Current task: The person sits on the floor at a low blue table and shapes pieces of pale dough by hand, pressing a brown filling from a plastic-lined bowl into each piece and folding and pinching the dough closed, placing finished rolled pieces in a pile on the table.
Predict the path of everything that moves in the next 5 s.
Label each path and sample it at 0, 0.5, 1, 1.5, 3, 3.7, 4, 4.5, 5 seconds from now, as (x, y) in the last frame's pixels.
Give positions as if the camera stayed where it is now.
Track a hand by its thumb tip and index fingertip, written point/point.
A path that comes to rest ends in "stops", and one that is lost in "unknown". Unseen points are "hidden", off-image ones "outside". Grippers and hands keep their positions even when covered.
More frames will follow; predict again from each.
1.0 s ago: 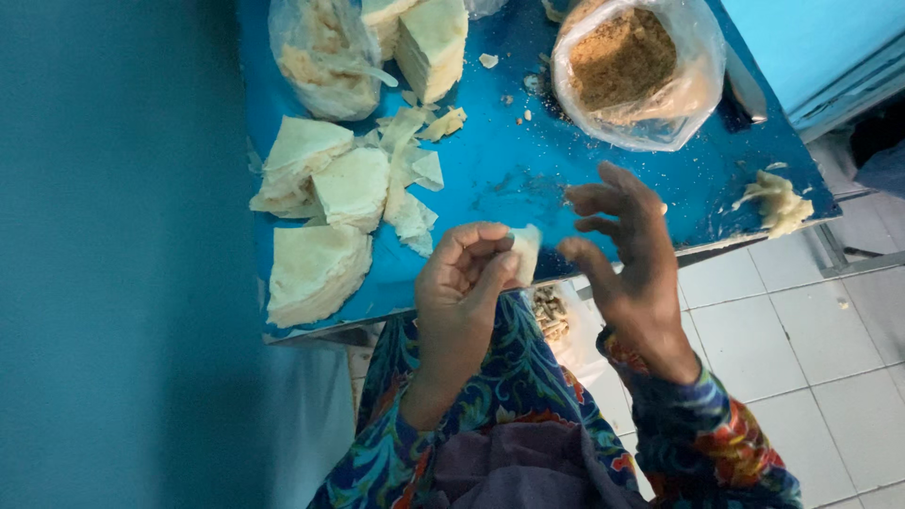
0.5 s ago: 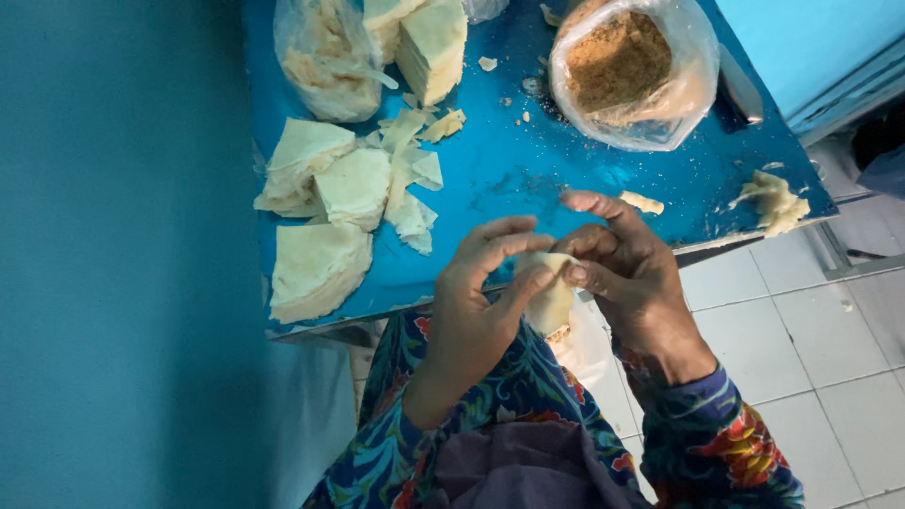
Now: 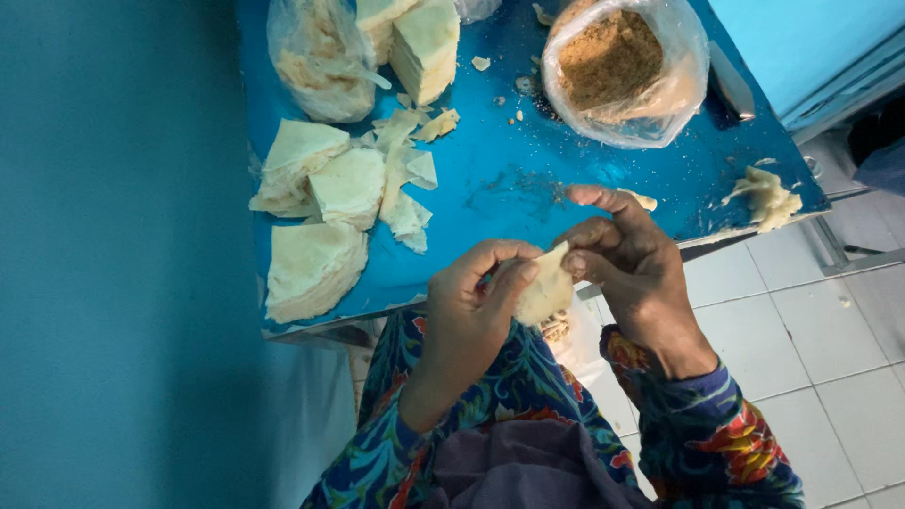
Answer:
thin pale dough wrapper: (544, 287) (544, 264) (536, 265) (536, 292) (520, 293) (546, 291) (547, 283) (540, 255) (531, 259)
left hand: (532, 267)/(535, 258) (534, 278)/(528, 239) (531, 269)/(520, 231) (516, 262)/(524, 242) (552, 289)/(533, 252) (523, 283)/(522, 265) (523, 288)/(516, 267) (536, 289)/(536, 264) (551, 299)/(542, 273)
right hand: (571, 258)/(577, 199) (578, 241)/(585, 187) (563, 264)/(579, 205) (553, 277)/(553, 221) (543, 284)/(558, 226) (580, 263)/(570, 215) (579, 257)/(571, 215) (552, 287)/(587, 233) (557, 277)/(587, 235)

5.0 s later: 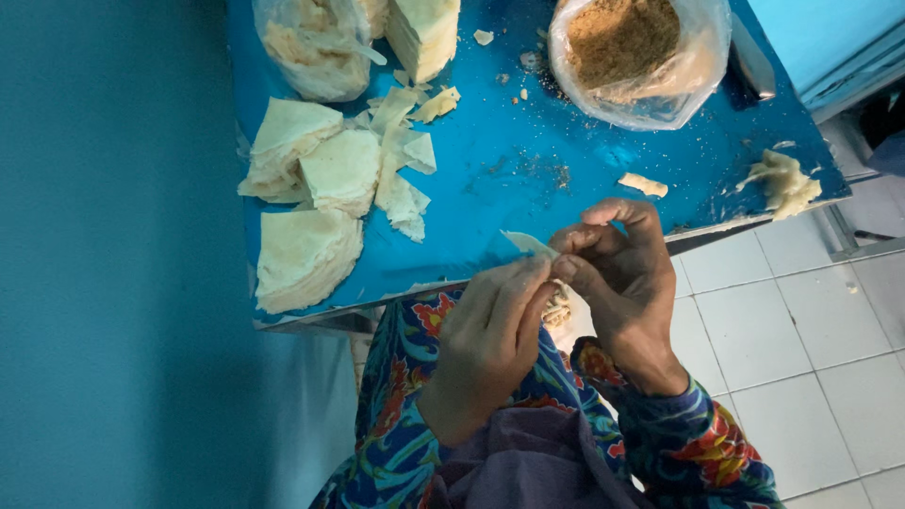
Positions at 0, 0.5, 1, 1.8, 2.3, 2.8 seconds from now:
thin pale dough wrapper: (533, 246) (528, 254) (544, 247) (553, 239) (572, 222) (561, 224)
thin pale dough wrapper: hidden hidden (509, 263) (443, 243) (447, 204) (426, 197)
left hand: (553, 288)/(544, 261) (534, 272)/(526, 266) (494, 260)/(483, 249) (412, 225)/(412, 211) (435, 171)/(440, 157) (552, 216)/(548, 226)
right hand: (560, 264)/(593, 220) (556, 274)/(588, 231) (566, 240)/(597, 186) (560, 207)/(545, 173) (570, 189)/(562, 138) (565, 198)/(561, 133)

